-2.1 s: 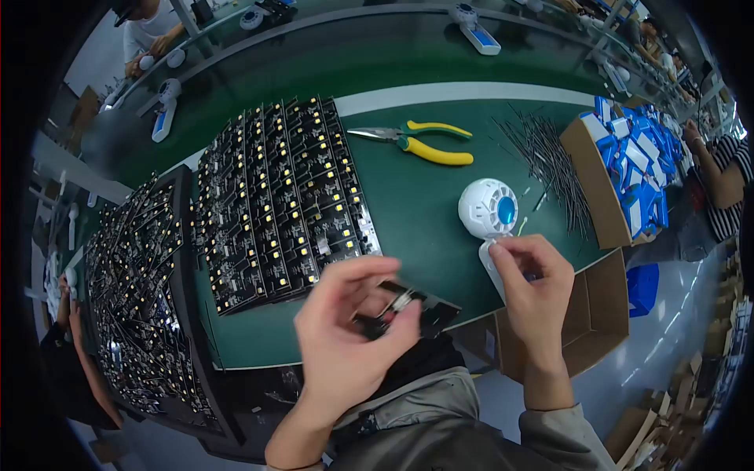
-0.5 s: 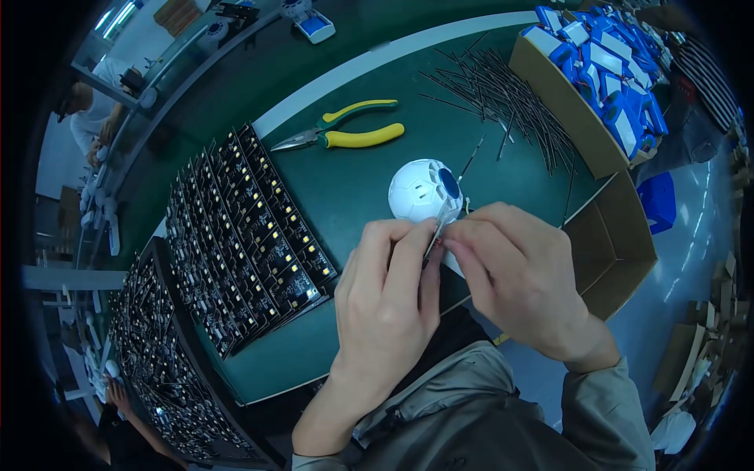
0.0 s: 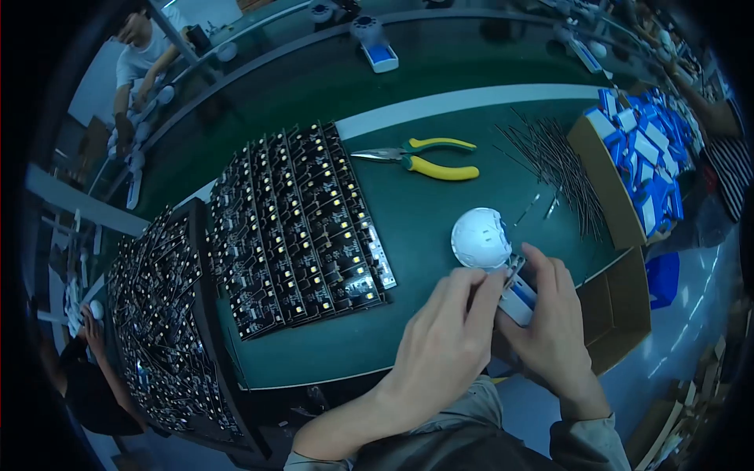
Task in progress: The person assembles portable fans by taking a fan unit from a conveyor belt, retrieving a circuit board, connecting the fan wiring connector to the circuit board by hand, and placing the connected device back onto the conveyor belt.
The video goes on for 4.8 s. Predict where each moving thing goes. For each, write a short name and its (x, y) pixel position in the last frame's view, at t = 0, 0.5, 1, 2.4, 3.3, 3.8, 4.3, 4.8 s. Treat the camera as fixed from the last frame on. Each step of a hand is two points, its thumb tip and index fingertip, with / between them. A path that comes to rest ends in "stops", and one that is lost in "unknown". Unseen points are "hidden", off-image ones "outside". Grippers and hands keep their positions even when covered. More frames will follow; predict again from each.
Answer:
white and blue portable fan: (497, 265) (300, 43) (152, 168) stops
black circuit board: (507, 278) (260, 54) (130, 188) (130, 188) (130, 188) hidden hidden hidden
white and blue portable fan: (375, 46) (375, 46) (318, 52) (459, 279) (458, 279) (473, 275) (495, 262) (490, 268)
black circuit board: hidden hidden hidden hidden (171, 285) (224, 377) (455, 303) (473, 301)
left hand: (479, 300)/(494, 267) (475, 349)/(474, 325) (468, 349)/(467, 329) (415, 387)/(395, 366) (162, 307)/(162, 274) (237, 378)/(193, 327) (465, 305)/(439, 267) (463, 299)/(462, 283)
right hand: (501, 304)/(527, 250) (295, 72)/(317, 74) (349, 68)/(359, 43) (467, 305)/(463, 303) (460, 306)/(462, 304) (468, 298)/(469, 297) (491, 282)/(495, 274) (485, 294)/(487, 285)

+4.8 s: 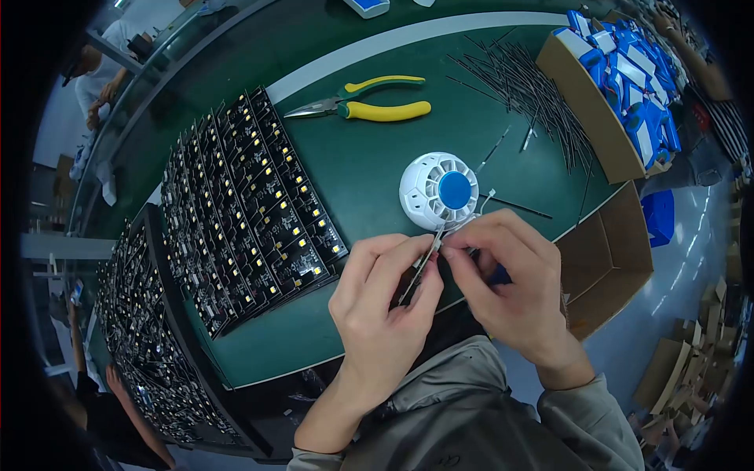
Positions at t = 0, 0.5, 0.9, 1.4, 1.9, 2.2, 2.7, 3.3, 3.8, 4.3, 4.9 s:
white and blue portable fan: (455, 218) (448, 216) (440, 217) (435, 223) (436, 224) (434, 194) outside stops
black circuit board: (421, 268) (428, 255) (421, 249) (415, 266) (410, 259) (367, 270) outside hidden hidden hidden hidden
white and blue portable fan: (368, 6) (368, 6) (368, 6) (368, 6) (368, 6) (368, 6) (210, 67) (446, 203) (468, 233) (472, 230) (490, 223)
left hand: (428, 260)/(422, 241) (431, 249)/(423, 227) (432, 243)/(420, 225) (420, 255)/(413, 234) (421, 273)/(424, 245) (302, 181)/(273, 155) (230, 69)/(203, 81) (446, 302)/(402, 220) (431, 244)/(420, 215) (435, 240)/(435, 235) (189, 356)/(175, 346)
right hand: (454, 251)/(453, 240) (457, 245)/(456, 235) (458, 239)/(460, 227) (455, 250)/(457, 240) (451, 249)/(464, 216) (438, 245)/(446, 161) (323, 81)/(322, 49) (422, 254)/(445, 176) (459, 273)/(468, 217) (463, 269)/(455, 222) (458, 225)/(456, 225)

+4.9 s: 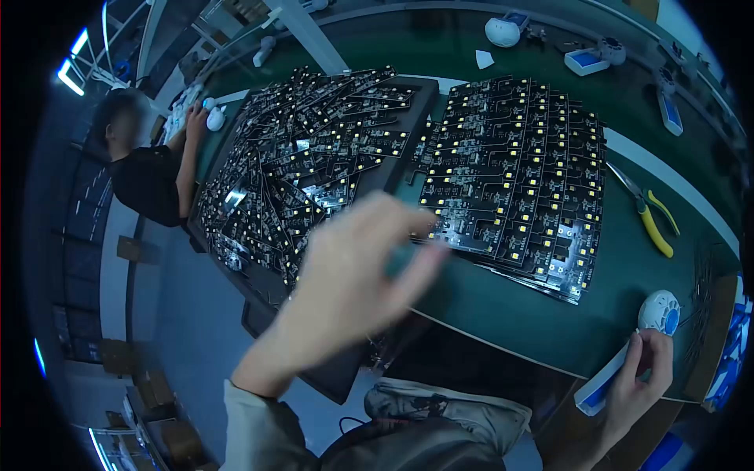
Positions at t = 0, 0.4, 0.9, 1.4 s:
black circuit board: hidden hidden (517, 180) (642, 317)
left hand: (431, 245)/(429, 225) (315, 159)/(350, 143) (524, 115)/(543, 133) (637, 333)/(640, 314)
right hand: (640, 338)/(640, 337) (635, 338)/(643, 337) (638, 339)/(644, 338) (644, 346)/(654, 344)

